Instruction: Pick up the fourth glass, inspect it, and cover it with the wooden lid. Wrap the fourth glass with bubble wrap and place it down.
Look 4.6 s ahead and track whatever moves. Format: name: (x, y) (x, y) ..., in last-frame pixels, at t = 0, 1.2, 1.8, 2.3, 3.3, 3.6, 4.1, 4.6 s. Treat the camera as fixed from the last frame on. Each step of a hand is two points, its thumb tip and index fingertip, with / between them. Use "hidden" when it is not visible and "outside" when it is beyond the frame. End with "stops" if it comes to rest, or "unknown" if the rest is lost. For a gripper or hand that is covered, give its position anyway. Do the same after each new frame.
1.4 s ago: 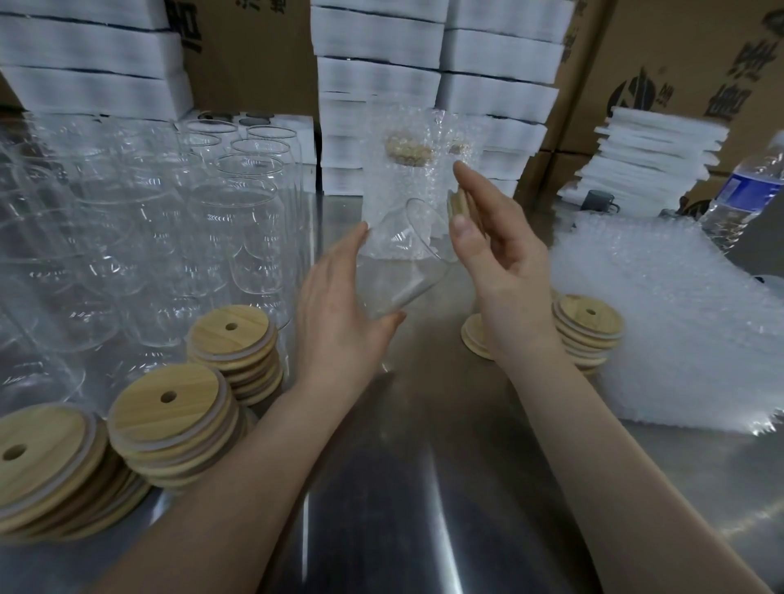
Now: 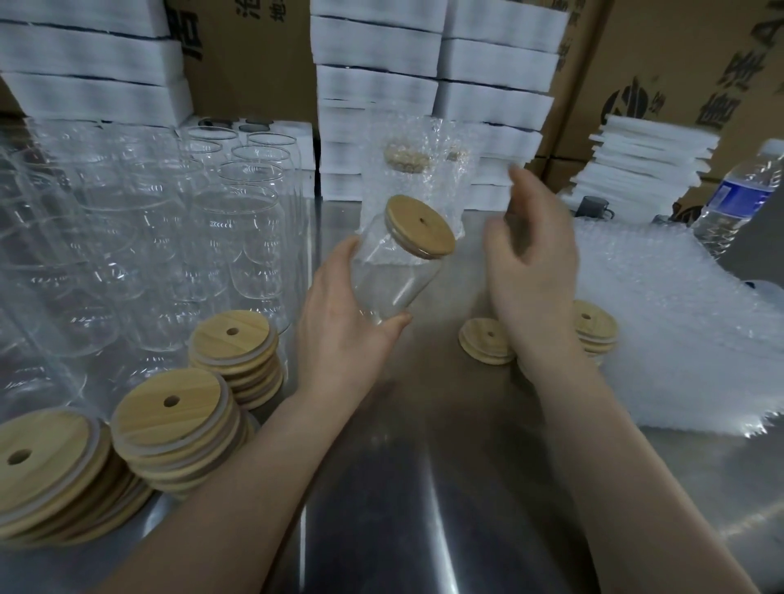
clear glass tumbler: (392, 269) (363, 261) (362, 258) (362, 258) (362, 258) (362, 258) (361, 251) (420, 179)
round wooden lid: (420, 225) (364, 205) (364, 205) (364, 205) (364, 205) (364, 205) (364, 206) (525, 143)
bubble wrap pouch: (668, 288) (582, 193) (457, 288) (443, 311) (438, 312) (439, 302) (438, 331) (426, 303)
left hand: (411, 314)/(353, 236) (400, 273)/(347, 197) (432, 279)/(413, 238) (424, 267)/(426, 278) (406, 297)/(412, 281) (400, 307)/(413, 289) (408, 309)/(416, 311) (376, 276)/(397, 297)
right hand: (497, 213)/(513, 165) (563, 172)/(556, 163) (461, 257)/(441, 231) (418, 243)/(420, 278) (443, 267)/(414, 257) (478, 240)/(457, 206) (329, 264)/(364, 181) (471, 150)/(504, 136)

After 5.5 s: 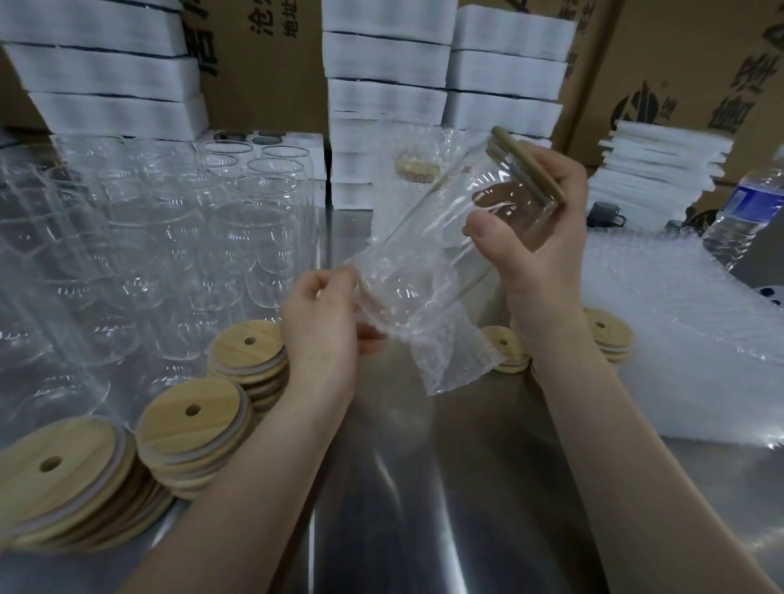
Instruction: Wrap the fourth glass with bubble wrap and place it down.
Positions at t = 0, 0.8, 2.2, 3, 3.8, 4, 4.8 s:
clear glass tumbler: (448, 239) (462, 234) (440, 236) (439, 241) (430, 245) (428, 250) (404, 259)
round wooden lid: (528, 167) (545, 169) (501, 183) (502, 190) (479, 186) (483, 185) (432, 205)
bubble wrap pouch: (436, 321) (416, 283) (403, 273) (408, 278) (405, 306) (400, 307) (395, 287)
left hand: (353, 271)/(359, 283) (431, 312)/(382, 210) (417, 268)/(395, 283) (397, 280)/(412, 260) (420, 268)/(410, 262) (423, 255)/(369, 248) (460, 292)/(360, 209)
right hand: (470, 208)/(514, 154) (487, 185)/(545, 163) (439, 207)/(515, 165) (437, 215)/(517, 174) (421, 219)/(486, 167) (431, 212)/(483, 169) (386, 240)/(435, 187)

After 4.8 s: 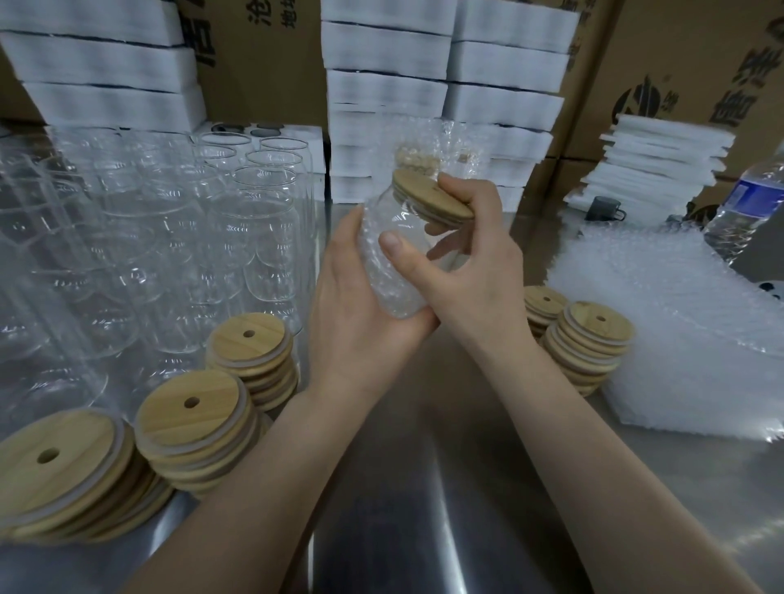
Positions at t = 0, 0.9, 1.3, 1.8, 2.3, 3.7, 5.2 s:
clear glass tumbler: (404, 251) (401, 288) (417, 296) (423, 300) (434, 302) (422, 283) (469, 201)
round wooden lid: (432, 196) (403, 219) (422, 222) (425, 232) (436, 232) (415, 212) (483, 162)
bubble wrap pouch: (394, 279) (398, 319) (413, 308) (411, 300) (416, 301) (414, 291) (471, 201)
left hand: (460, 285)/(360, 200) (428, 287)/(379, 223) (433, 283)/(382, 201) (361, 216)/(367, 212) (427, 229)/(393, 207) (377, 257)/(367, 210) (414, 329)/(438, 312)
right hand: (386, 232)/(436, 178) (448, 267)/(448, 169) (481, 206)/(518, 129) (448, 218)/(442, 202) (461, 215)/(484, 215) (431, 223)/(431, 222) (448, 184)/(505, 172)

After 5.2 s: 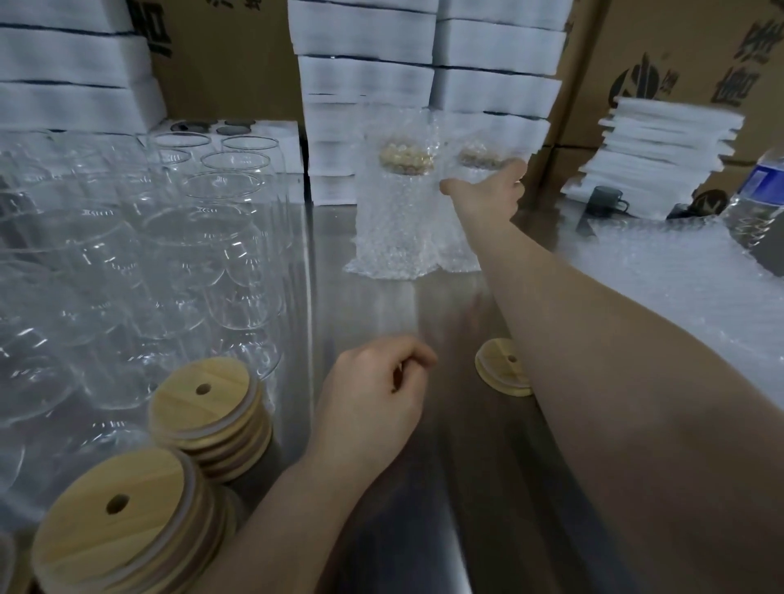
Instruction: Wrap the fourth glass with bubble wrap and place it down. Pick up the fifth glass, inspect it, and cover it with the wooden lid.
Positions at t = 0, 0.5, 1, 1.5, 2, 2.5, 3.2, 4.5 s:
clear glass tumbler: (227, 284) (227, 284) (227, 284) (231, 292) (338, 210) (399, 268) (371, 273) (379, 268)
left hand: (410, 363)/(438, 340) (410, 365)/(438, 338) (407, 364)/(436, 362) (404, 364)/(430, 384) (367, 340)/(379, 316) (439, 328)/(350, 253) (397, 304)/(346, 268) (422, 321)/(326, 259)
right hand: (441, 182)/(503, 166) (442, 174)/(500, 170) (460, 198)/(522, 180) (201, 259)/(213, 243) (362, 177)/(387, 185) (427, 217)/(451, 207) (402, 264)/(368, 269) (420, 250)/(413, 258)

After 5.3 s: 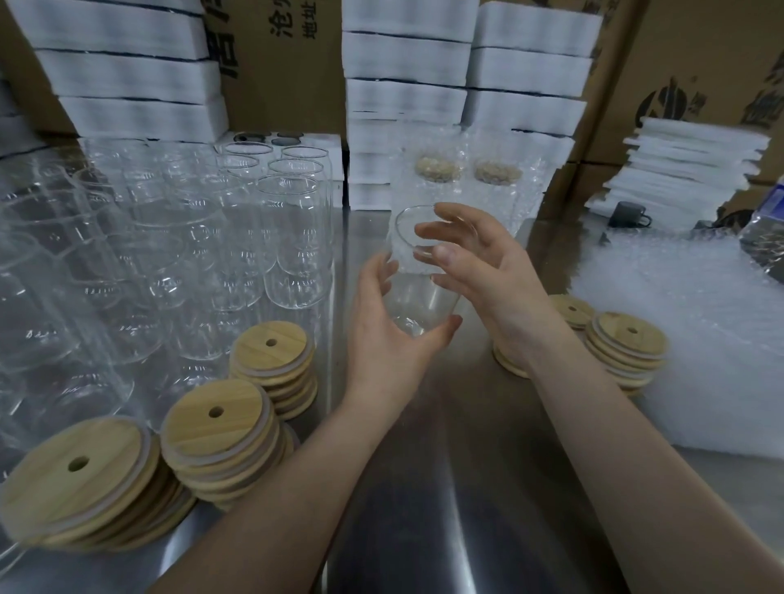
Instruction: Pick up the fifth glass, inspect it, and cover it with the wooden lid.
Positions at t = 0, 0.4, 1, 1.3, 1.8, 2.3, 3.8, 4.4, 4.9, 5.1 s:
clear glass tumbler: (424, 269) (426, 273) (434, 279) (426, 271) (423, 267) (430, 271) (391, 286) (398, 295) (389, 295) (390, 297)
left hand: (460, 318)/(396, 255) (451, 323)/(388, 253) (445, 321)/(394, 254) (448, 319)/(385, 245) (452, 319)/(386, 241) (452, 322)/(391, 252) (360, 252)/(420, 271) (371, 253)/(425, 283) (353, 251)/(418, 290) (352, 253)/(418, 284)
right hand: (434, 249)/(432, 211) (419, 264)/(438, 221) (453, 221)/(452, 236) (468, 232)/(432, 214) (456, 264)/(426, 213) (427, 276)/(441, 224) (369, 339)/(390, 255) (401, 274)/(400, 249) (411, 320)/(404, 250) (389, 339)/(389, 260)

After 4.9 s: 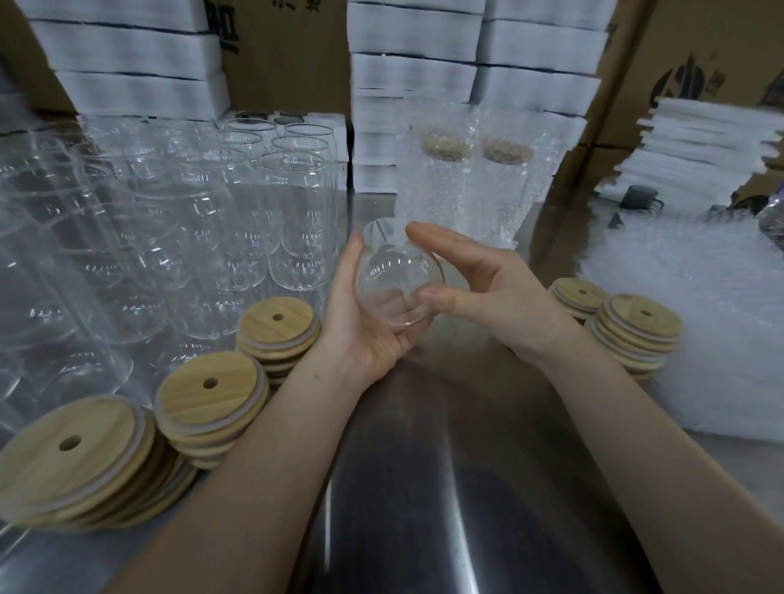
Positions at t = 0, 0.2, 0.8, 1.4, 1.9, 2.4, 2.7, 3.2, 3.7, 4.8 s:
clear glass tumbler: (397, 276) (398, 277) (420, 280) (415, 266) (417, 242) (426, 237) (400, 245) (410, 238) (409, 236) (408, 248)
left hand: (360, 230)/(426, 272) (359, 232)/(426, 265) (383, 238)/(447, 265) (401, 235)/(436, 262) (397, 247)/(382, 229) (415, 256)/(390, 223) (418, 243)/(396, 242) (392, 234)/(389, 242) (405, 238)/(380, 225) (411, 227)/(387, 227)
right hand: (419, 300)/(413, 227) (397, 319)/(398, 238) (424, 239)/(422, 237) (467, 240)/(452, 227) (450, 241)/(411, 238) (446, 257)/(461, 219) (449, 257)/(447, 223) (438, 258)/(421, 259) (440, 254)/(444, 217) (415, 266)/(445, 229)

